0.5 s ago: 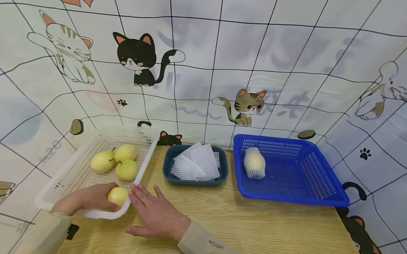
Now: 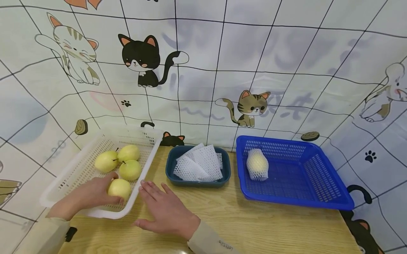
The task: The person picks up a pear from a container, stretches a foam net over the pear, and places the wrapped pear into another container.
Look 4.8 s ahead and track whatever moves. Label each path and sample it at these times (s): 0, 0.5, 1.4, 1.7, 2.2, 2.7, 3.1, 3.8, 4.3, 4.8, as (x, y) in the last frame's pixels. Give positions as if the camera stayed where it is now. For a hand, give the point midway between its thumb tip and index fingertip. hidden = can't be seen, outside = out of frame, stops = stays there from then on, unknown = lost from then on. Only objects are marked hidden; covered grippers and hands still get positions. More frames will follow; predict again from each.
yellow pear: (118, 190) (124, 178) (184, 204) (190, 207) (196, 207) (199, 207) stops
left hand: (123, 191) (130, 179) (187, 206) (193, 210) (196, 208) (197, 208) (187, 196) (180, 192) stops
right hand: (140, 203) (182, 174) (205, 188) (205, 200) (203, 206) (210, 204) (213, 184) (216, 160) (219, 161) (222, 158)

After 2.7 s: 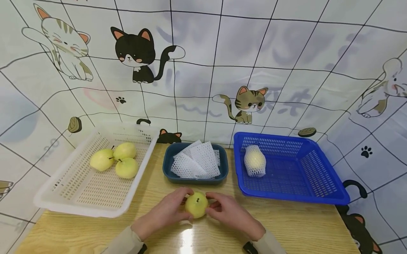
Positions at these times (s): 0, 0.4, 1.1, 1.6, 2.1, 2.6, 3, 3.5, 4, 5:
white foam net sleeve: (205, 159) (205, 159) (205, 159) (204, 159) (206, 155) (211, 161) (212, 174) (214, 179) (212, 175) (210, 173)
left hand: (195, 205) (185, 194) (178, 190) (178, 190) (178, 189) (178, 189) (178, 187) (187, 170) (209, 168) (199, 164)
right hand: (208, 202) (211, 182) (214, 157) (216, 158) (219, 155) (224, 162) (224, 173) (225, 179) (222, 177) (226, 175)

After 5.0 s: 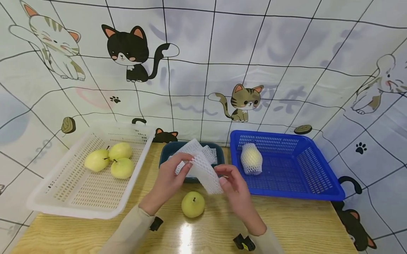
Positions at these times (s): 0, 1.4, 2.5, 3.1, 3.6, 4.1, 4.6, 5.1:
white foam net sleeve: (205, 173) (196, 196) (198, 186) (201, 185) (201, 189) (196, 197) (195, 201) (195, 201)
left hand: (194, 163) (203, 174) (189, 171) (189, 173) (194, 176) (191, 184) (188, 190) (186, 191)
right hand: (222, 174) (202, 174) (217, 173) (214, 172) (208, 176) (205, 186) (204, 188) (206, 190)

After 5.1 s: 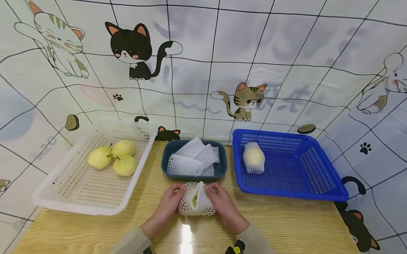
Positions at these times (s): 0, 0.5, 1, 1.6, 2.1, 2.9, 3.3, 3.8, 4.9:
left hand: (188, 189) (187, 192) (186, 196) (184, 200) (184, 198) (183, 199) (181, 194) (196, 197) (198, 198)
right hand: (207, 189) (208, 191) (209, 193) (211, 197) (210, 198) (212, 199) (215, 198) (204, 201) (203, 200)

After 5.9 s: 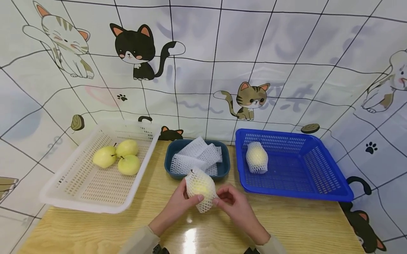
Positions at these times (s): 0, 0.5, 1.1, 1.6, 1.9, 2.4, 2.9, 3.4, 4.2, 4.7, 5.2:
yellow pear: (201, 188) (202, 185) (202, 186) (204, 188) (205, 189) (211, 187) (221, 182) (247, 179) (276, 172) (292, 156) (283, 147)
white foam net sleeve: (201, 190) (202, 187) (203, 188) (204, 190) (205, 190) (211, 187) (221, 184) (247, 180) (276, 172) (292, 157) (283, 148)
left hand: (202, 184) (202, 182) (202, 183) (199, 188) (200, 189) (204, 189) (202, 184) (223, 194) (247, 201) unknown
right hand: (217, 198) (218, 196) (214, 183) (213, 186) (211, 186) (216, 181) (228, 177) (254, 175) (284, 166) (301, 150) (289, 140)

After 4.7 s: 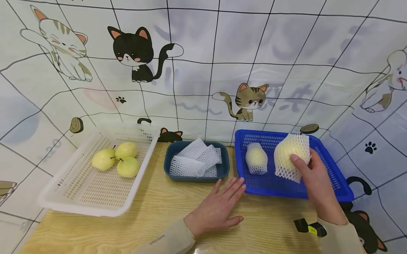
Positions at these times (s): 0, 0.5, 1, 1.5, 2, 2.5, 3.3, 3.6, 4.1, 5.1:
yellow pear: (291, 157) (283, 148) (281, 151) (278, 159) (279, 159) (280, 162) (284, 163) (281, 161) stops
white foam net sleeve: (291, 157) (283, 149) (281, 151) (278, 160) (279, 160) (280, 162) (284, 164) (281, 162) stops
right hand: (300, 150) (288, 140) (282, 147) (280, 154) (280, 154) (282, 151) (286, 155) (283, 157) (284, 153) (279, 147)

